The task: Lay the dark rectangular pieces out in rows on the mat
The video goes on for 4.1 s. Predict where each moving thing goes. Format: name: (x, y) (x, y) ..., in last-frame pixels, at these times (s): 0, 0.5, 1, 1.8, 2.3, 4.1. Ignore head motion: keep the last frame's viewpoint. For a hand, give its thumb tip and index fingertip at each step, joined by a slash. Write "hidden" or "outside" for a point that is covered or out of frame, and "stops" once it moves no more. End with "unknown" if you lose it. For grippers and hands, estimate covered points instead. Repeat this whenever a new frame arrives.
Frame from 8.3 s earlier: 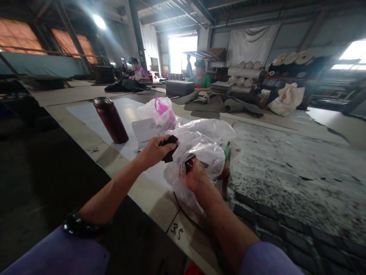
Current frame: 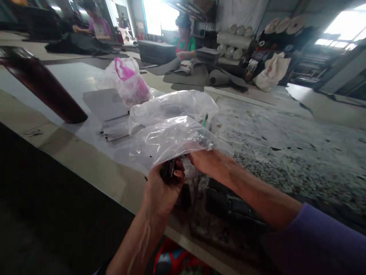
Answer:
clear plastic bag: (174, 140) (171, 137) (168, 133) stops
bunch of dark rectangular pieces: (168, 171) (165, 176) (165, 167) (166, 169) (166, 165) (159, 162)
left hand: (169, 162)/(172, 156) (166, 165)/(165, 158) (166, 157)/(165, 151) (162, 150)/(167, 148) (162, 147)/(167, 145) (158, 147)/(163, 148)

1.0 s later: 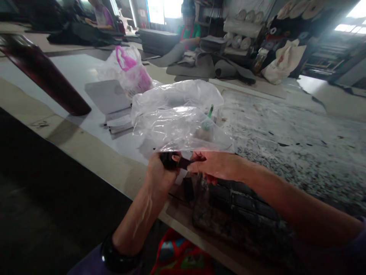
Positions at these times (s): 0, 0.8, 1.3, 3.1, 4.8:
bunch of dark rectangular pieces: (168, 160) (169, 162) (169, 159) (161, 155) hidden
dark rectangular piece: hidden hidden hidden (173, 136) (281, 231)
left hand: (169, 150)/(168, 144) (165, 143)/(170, 141) (165, 140)/(170, 138) (160, 140)/(166, 141) unknown

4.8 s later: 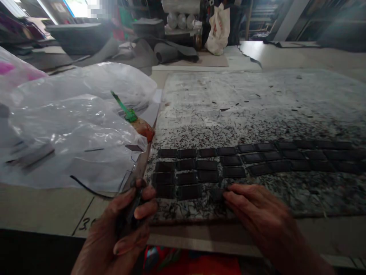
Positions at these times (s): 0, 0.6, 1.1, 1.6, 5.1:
bunch of dark rectangular pieces: hidden (146, 212) (170, 220) (196, 229) hidden
dark rectangular piece: (218, 195) (211, 189) stops
right hand: (235, 202)/(223, 197) (225, 195)/(215, 194) (224, 212)/(214, 201) (218, 235)/(208, 222) (288, 192)/(285, 194)

